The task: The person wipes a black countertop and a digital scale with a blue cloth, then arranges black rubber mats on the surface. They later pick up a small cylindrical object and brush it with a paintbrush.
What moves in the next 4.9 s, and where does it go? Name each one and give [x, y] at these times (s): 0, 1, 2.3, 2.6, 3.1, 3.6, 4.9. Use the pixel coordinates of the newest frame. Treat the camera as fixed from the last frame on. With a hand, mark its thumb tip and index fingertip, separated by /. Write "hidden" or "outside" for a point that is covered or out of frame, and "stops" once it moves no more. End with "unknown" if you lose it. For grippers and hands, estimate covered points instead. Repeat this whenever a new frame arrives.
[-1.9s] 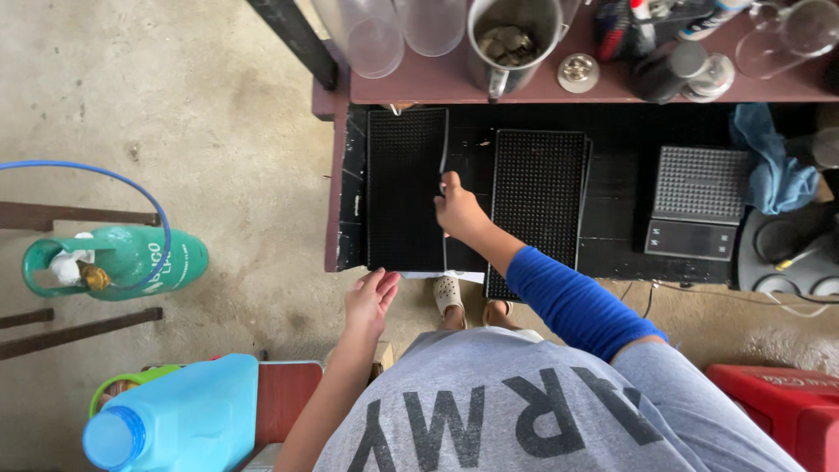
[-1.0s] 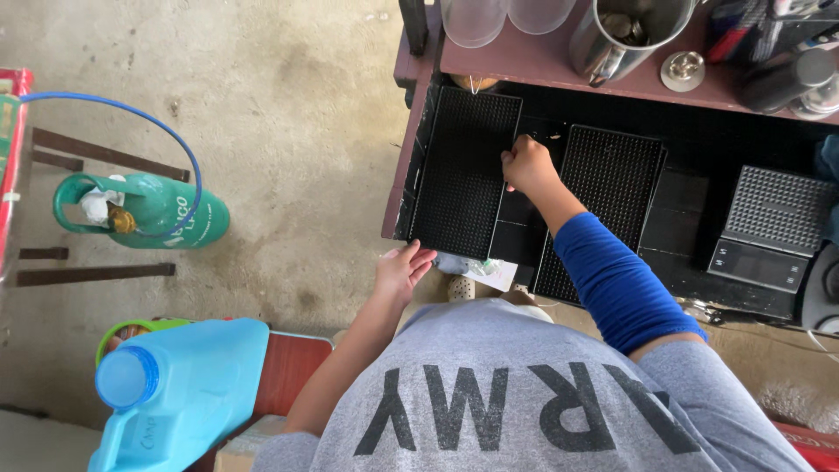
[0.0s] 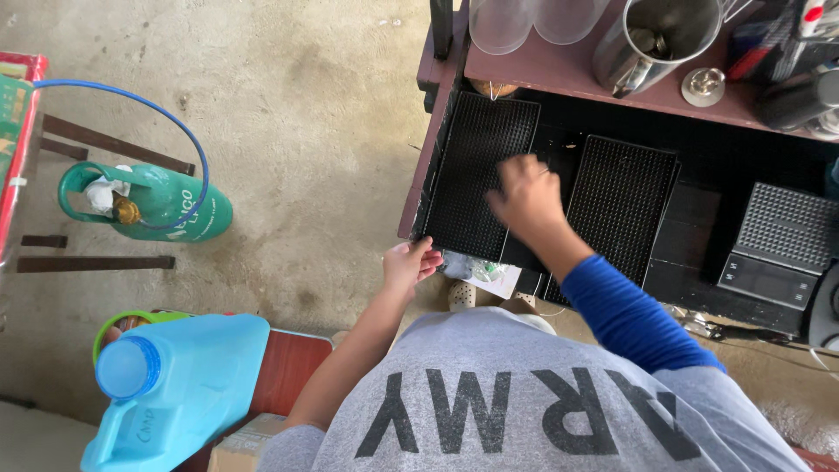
black rubber bar mat: [612, 220] [612, 220] [617, 226] [589, 202] [586, 192] [663, 215] [686, 199]
left hand: [429, 239]/[429, 247] [425, 242]/[427, 248] [575, 216]/[562, 205] [547, 201]/[532, 183] [542, 195]/[538, 170] [625, 223]/[624, 195] [540, 272]/[538, 260]
right hand: [492, 198]/[509, 173] [473, 227]/[483, 200] [644, 240]/[659, 231] [610, 223]/[624, 204] [607, 210]/[619, 196] [704, 227]/[714, 219] [646, 292]/[647, 238]

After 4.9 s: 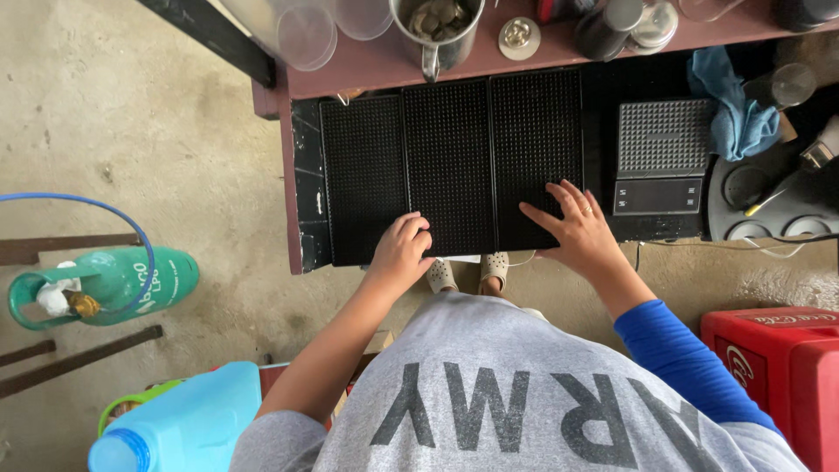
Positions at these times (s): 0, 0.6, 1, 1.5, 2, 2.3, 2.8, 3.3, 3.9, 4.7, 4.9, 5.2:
left hand: [432, 259]/[424, 249] [429, 256]/[425, 245] [422, 255]/[423, 240] [421, 256]/[416, 239] [480, 266]/[481, 241] [492, 270]/[515, 202] [499, 263]/[510, 201] [500, 266]/[511, 208] [404, 274]/[394, 222] [391, 265]/[378, 217] stops
right hand: [536, 256]/[521, 203] [480, 257]/[471, 243] [489, 252]/[485, 225] [488, 257]/[483, 226] [526, 259]/[528, 242] [514, 259]/[516, 251] [514, 259]/[515, 251] [516, 264]/[522, 238] [441, 156]/[445, 113] [333, 86]/[341, 60] [348, 90]/[356, 67] [378, 77]/[385, 56]

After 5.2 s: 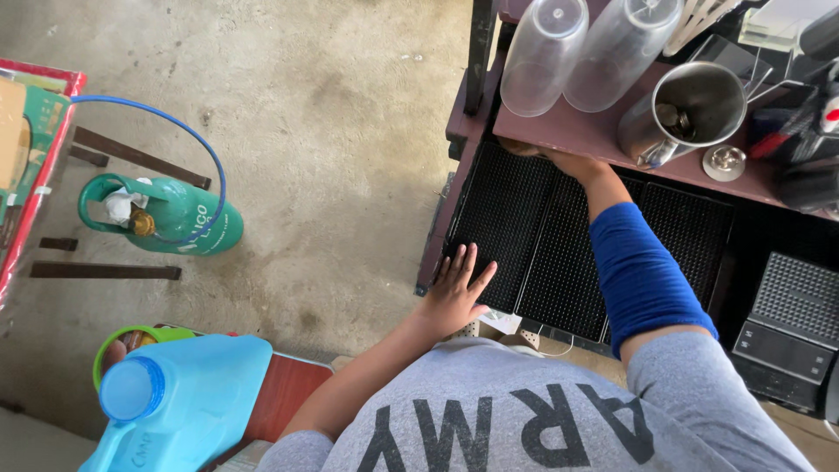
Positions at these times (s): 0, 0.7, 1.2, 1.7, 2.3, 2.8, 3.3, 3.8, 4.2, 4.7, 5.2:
left hand: [488, 310]/[495, 264] [490, 310]/[501, 268] [483, 315]/[503, 280] [489, 314]/[508, 278] [493, 320]/[509, 276] [492, 309]/[515, 271] [502, 317]/[530, 257] [523, 324]/[543, 258] [528, 322]/[541, 262] [592, 342]/[618, 294] [596, 335]/[624, 290]
right hand: [534, 140]/[544, 124] [533, 131]/[555, 113] [542, 130]/[560, 115] [543, 128]/[557, 114] [529, 125]/[545, 115] [529, 157]/[558, 130] [533, 330]/[544, 268] [543, 324]/[552, 273] [543, 325]/[549, 278] [615, 355]/[632, 286] [606, 336]/[628, 291]

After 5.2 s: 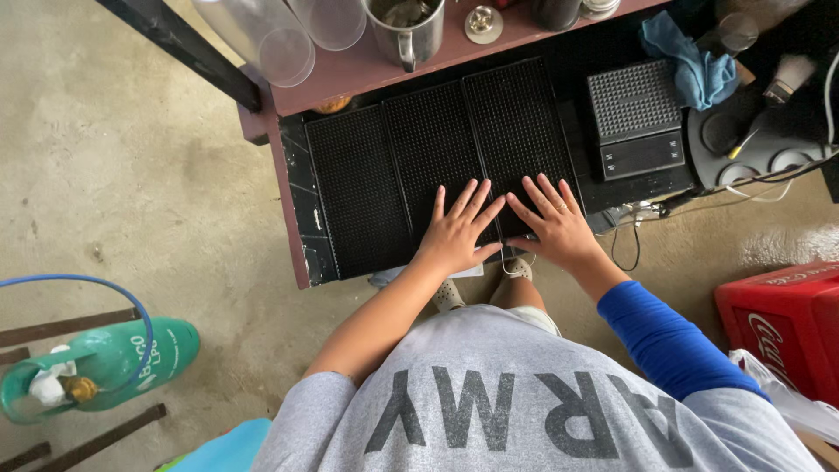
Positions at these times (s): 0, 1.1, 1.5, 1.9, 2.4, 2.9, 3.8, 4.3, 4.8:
blue cloth: [692, 63] [692, 63] [746, 59] [756, 80] [597, 180] [555, 220] [575, 193] [564, 205] [598, 209]
steel mug with coins: [404, 24] [404, 24] [404, 24] [404, 24] [404, 24] [404, 24] [428, 107] [390, 245] [403, 266]
left hand: [500, 248]/[503, 195] [576, 203]/[565, 148] [565, 145]/[637, 97] [602, 137]/[647, 104] [561, 175]/[587, 167] [556, 192]/[540, 203] [413, 145]/[424, 159] [391, 275]/[399, 280] [428, 291]/[391, 282]
right hand: [510, 244]/[507, 195] [779, 134]/[796, 98] [827, 76]/[831, 54] outside [626, 222]/[623, 171] [562, 217]/[575, 164] [585, 207]/[582, 176] [556, 240]/[562, 192] [598, 222]/[588, 193]

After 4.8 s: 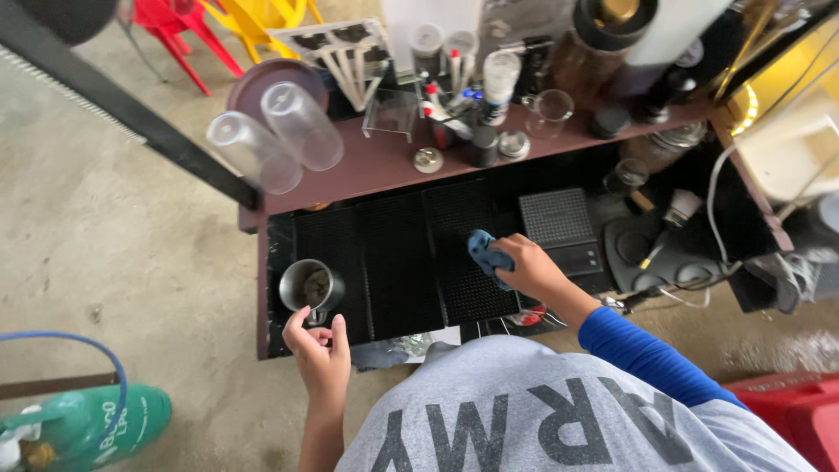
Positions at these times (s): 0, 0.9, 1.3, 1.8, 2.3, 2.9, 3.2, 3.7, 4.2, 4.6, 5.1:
blue cloth: [489, 256] [700, 251] stops
steel mug with coins: [311, 288] [367, 269] [367, 269] [367, 269] [367, 269] hidden hidden hidden hidden hidden hidden
paintbrush with black and yellow handle: [670, 226] [695, 239] [692, 239] [727, 249] outside outside outside outside outside outside outside
black cylindrical coffee tamper: [610, 122] [610, 122] [610, 122] [607, 125] [676, 251] [733, 419] [765, 414] [774, 392] [758, 377] [745, 364] [738, 356]
left hand: [339, 319]/[306, 308] [574, 247]/[569, 232] [602, 239]/[594, 228] [641, 150]/[659, 98] [715, 274]/[746, 234] [781, 439]/[833, 442] [826, 429]/outside outside [826, 394]/[822, 384] [820, 357]/[794, 388] [827, 355]/[799, 383]
right hand: [499, 271]/[491, 246] [676, 267]/[675, 263] [675, 270]/[672, 247] [716, 265]/[724, 249] outside outside outside outside outside outside outside

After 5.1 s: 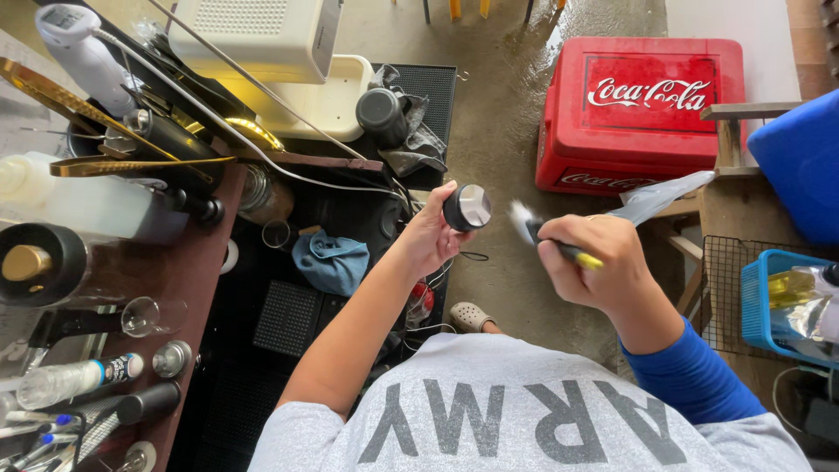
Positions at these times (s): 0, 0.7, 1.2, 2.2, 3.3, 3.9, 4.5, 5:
paintbrush with black and yellow handle: [551, 236] [550, 228] [577, 282] [599, 226] [536, 292] [541, 288] [551, 297] [549, 299]
black cylindrical coffee tamper: [467, 207] [463, 223] [468, 236] [471, 262] [452, 278] stops
left hand: [450, 183]/[473, 208] [447, 205]/[464, 218] [460, 263]/[466, 222] [465, 294]/[478, 279] [447, 309]/[462, 302] stops
right hand: [546, 245]/[546, 240] [552, 251]/[544, 246] [579, 277]/[575, 267] [643, 181]/[606, 212] [515, 282]/[485, 274] [515, 280]/[488, 268] [521, 283]/[496, 271] [520, 282]/[493, 273]

